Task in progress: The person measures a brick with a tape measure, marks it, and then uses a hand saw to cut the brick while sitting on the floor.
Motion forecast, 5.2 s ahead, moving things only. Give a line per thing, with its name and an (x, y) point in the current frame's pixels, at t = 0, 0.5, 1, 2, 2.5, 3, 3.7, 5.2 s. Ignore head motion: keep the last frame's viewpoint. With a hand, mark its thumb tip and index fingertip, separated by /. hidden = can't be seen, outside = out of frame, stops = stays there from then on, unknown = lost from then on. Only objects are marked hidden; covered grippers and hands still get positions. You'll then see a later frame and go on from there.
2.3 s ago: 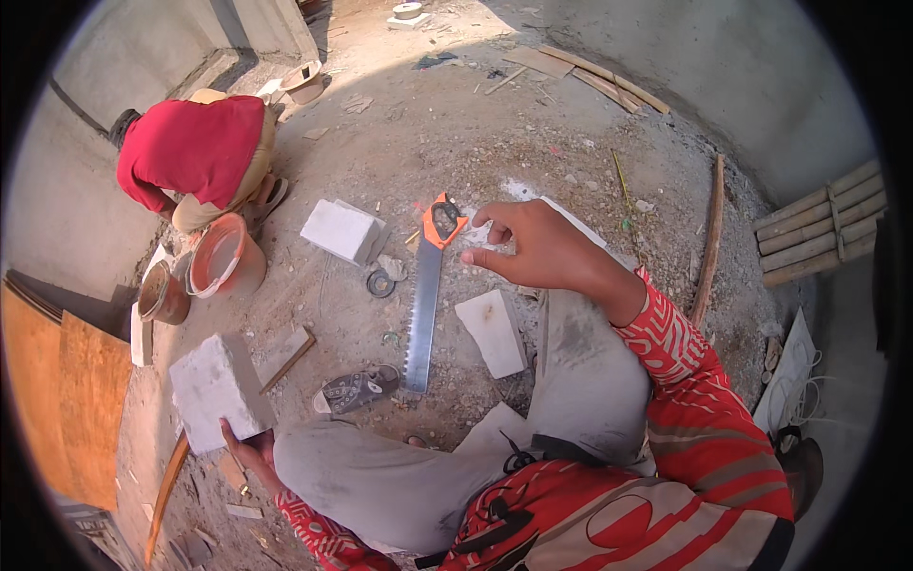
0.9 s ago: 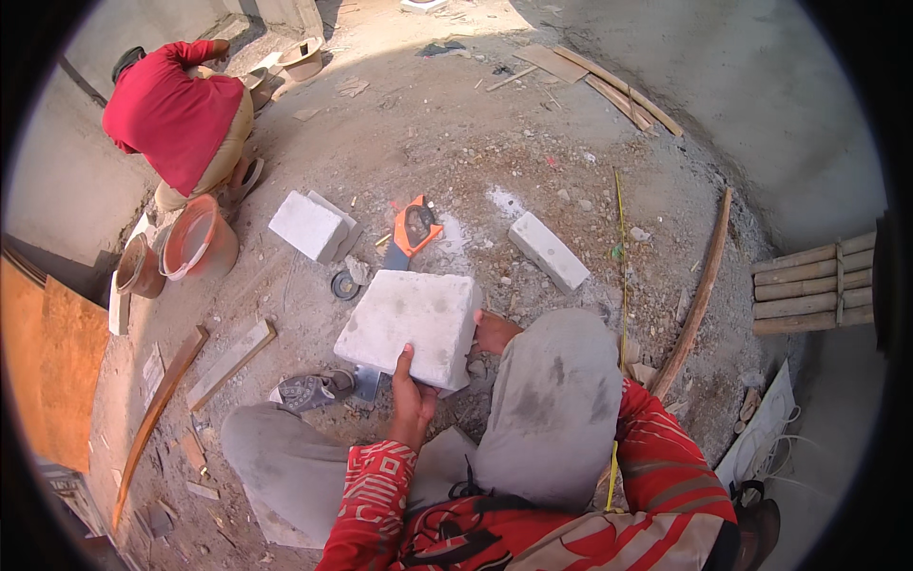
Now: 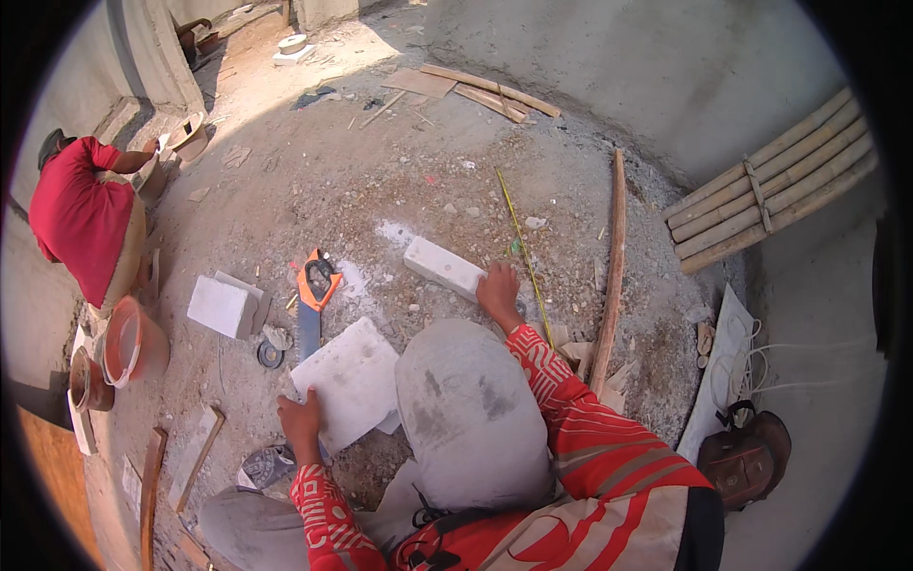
yellow tape measure: (526, 257) (499, 268) (441, 240) (403, 368) (387, 365) (357, 356) (362, 346) (358, 337)
left hand: (311, 386)/(284, 400) (319, 364)/(313, 360) (334, 328)/(330, 333) (337, 370)/(331, 364) (333, 371)/(339, 368) (334, 369)/(337, 363) (356, 355)/(354, 350) (345, 347)/(347, 348)
right hand: (476, 282)/(488, 272) (507, 284)/(501, 293) (487, 323)/(475, 329) (530, 320)/(515, 310) (464, 307)/(461, 299) (404, 337)/(416, 340) (390, 335)/(401, 338) (386, 320)/(391, 323)

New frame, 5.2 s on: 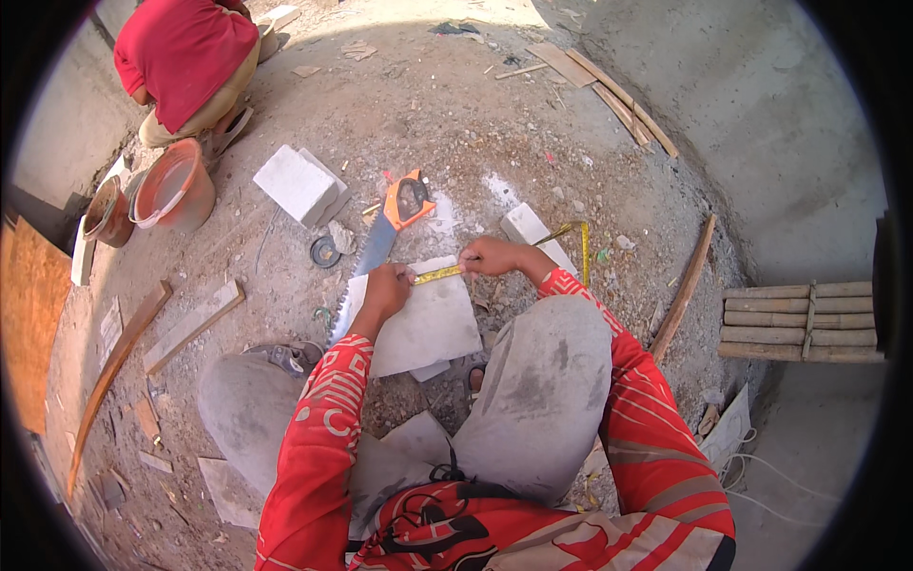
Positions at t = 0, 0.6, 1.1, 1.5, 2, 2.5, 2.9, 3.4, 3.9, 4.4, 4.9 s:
yellow tape measure: (441, 273) (437, 271) (434, 266) (434, 265) (433, 265) (432, 265) (431, 261) (433, 267) (433, 286) (439, 308) (443, 329)
left hand: (411, 276)/(411, 278) (398, 273)/(398, 272) (393, 273)/(393, 272) (396, 273)/(394, 272) (399, 269)/(395, 268) (397, 269)/(395, 268) (394, 263)/(393, 262) (393, 272)/(395, 272) (397, 290)/(396, 290) (400, 317)/(403, 316) (407, 338)/(408, 336)
right hand: (464, 267)/(465, 272) (467, 270)/(473, 276) (465, 259)/(471, 264) (466, 258)/(464, 257) (464, 259)/(464, 264) (464, 259)/(463, 264) (463, 258)/(463, 263) (462, 262)/(463, 266) (466, 284)/(466, 288) (472, 306)/(473, 309) (475, 326)/(476, 328)

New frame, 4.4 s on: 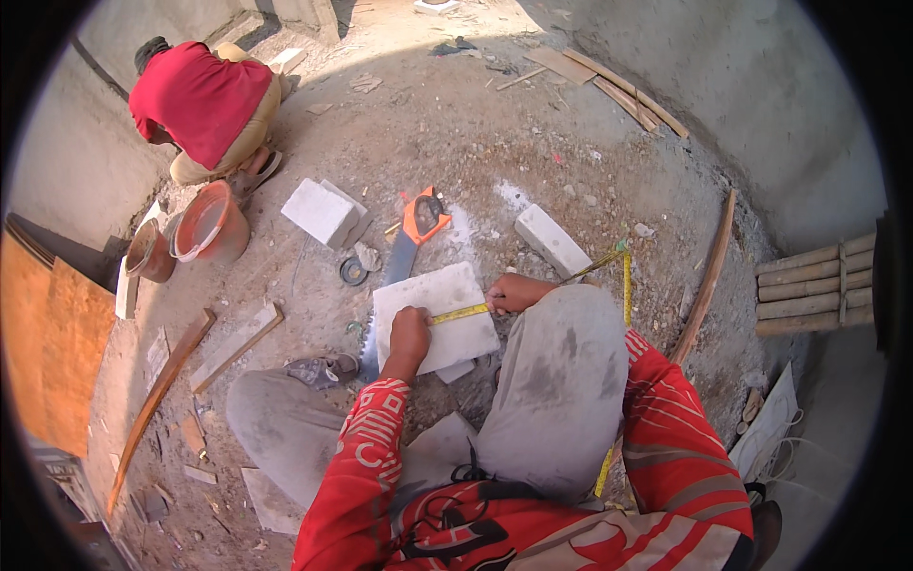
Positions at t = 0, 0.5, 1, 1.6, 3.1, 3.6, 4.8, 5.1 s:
yellow tape measure: (461, 313) (467, 332) (473, 341) (531, 315) (630, 244) stops
hand saw with orange handle: (402, 260) (402, 260) (402, 260) (402, 260) (402, 260) (380, 246) (272, 30) (305, 26)
left hand: (425, 325)/(428, 323) (432, 343)/(434, 342) (437, 355)/(438, 355) (422, 369)/(405, 358) (381, 337)/(378, 330) (358, 331)/(354, 327) (242, 155)/(217, 84) (338, 270)/(307, 211)
right hand: (492, 308)/(494, 312) (498, 328)/(500, 330) (504, 336)/(505, 337) (584, 317)/(580, 323) (433, 318)/(422, 303) (436, 316)/(433, 308) (370, 162)/(377, 133) (257, 147)/(270, 133)

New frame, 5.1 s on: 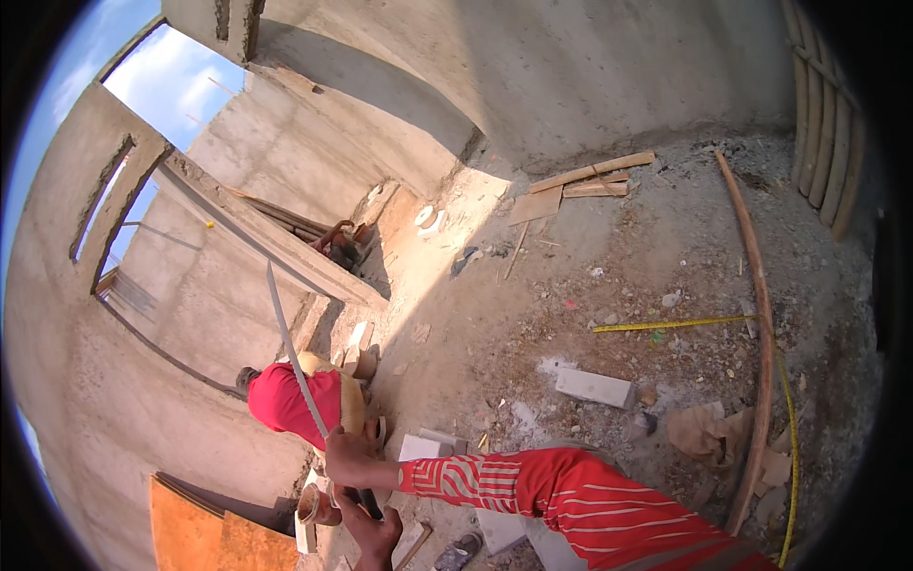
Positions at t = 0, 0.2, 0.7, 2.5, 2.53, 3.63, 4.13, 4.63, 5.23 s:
hand saw with orange handle: (310, 400) (333, 403) (346, 476) (456, 534) (458, 532) (459, 537) (459, 531) (456, 522) (458, 521)
left hand: (390, 502)/(360, 481) (386, 483)/(369, 469) (366, 512)/(360, 509) outside/(492, 569) outside/(494, 569) outside/(482, 562) outside outside/(488, 562) (487, 556)/(481, 546)
right hand: (334, 451)/(339, 441) (349, 457)/(363, 440) (411, 446)/(419, 434) (539, 460)/(562, 434) (545, 459)/(569, 441) (522, 462)/(545, 433) (504, 464)/(516, 449) (506, 468)/(533, 458) (508, 473)/(529, 460)

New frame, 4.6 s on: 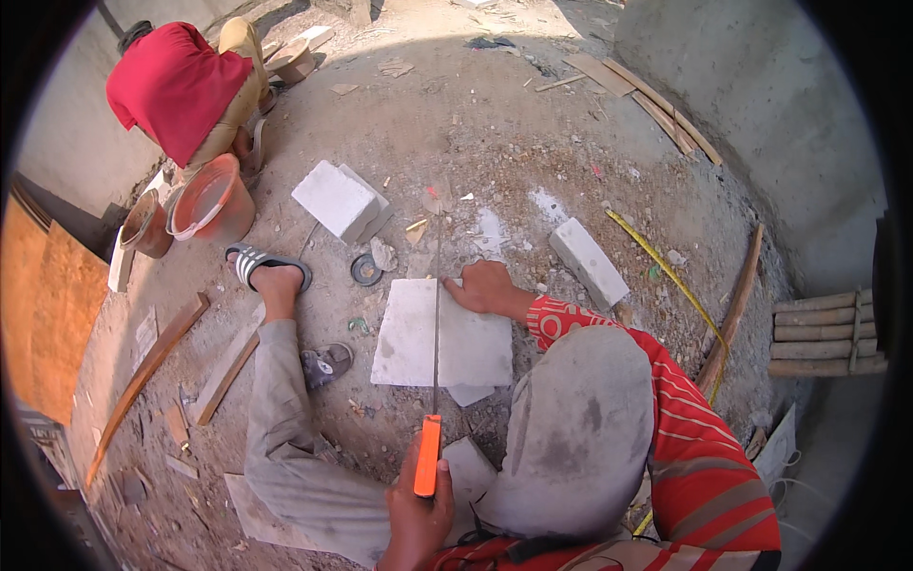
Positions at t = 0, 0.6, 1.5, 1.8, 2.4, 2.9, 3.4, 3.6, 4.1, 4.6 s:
hand saw with orange handle: (435, 364) (431, 356) (421, 406) (422, 389) (430, 354) (425, 409) (422, 364) (419, 406) (418, 377) (410, 404)
left hand: (441, 463)/(420, 434) (436, 431)/(419, 406) (424, 471)/(417, 450) (424, 459)/(415, 443) (426, 447)/(418, 432) (422, 468)/(418, 458) (423, 452)/(418, 437) (417, 468)/(413, 456) (423, 452)/(416, 443) (407, 477)/(401, 466)

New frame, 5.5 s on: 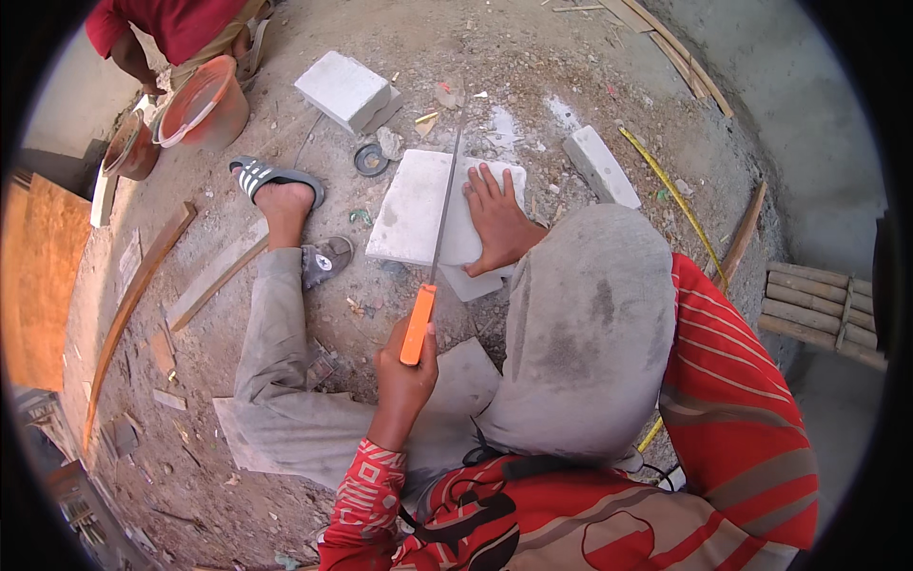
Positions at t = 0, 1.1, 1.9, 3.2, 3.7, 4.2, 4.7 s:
hand saw with orange handle: (438, 243) (430, 281) (430, 270) (427, 231) (415, 285) (422, 251) (412, 279)
left hand: (427, 339)/(424, 337) (420, 351)/(416, 343) (407, 366)/(403, 356) (409, 327)/(405, 328) (398, 366)/(393, 356) (402, 349)/(398, 342) (391, 363)/(387, 356)

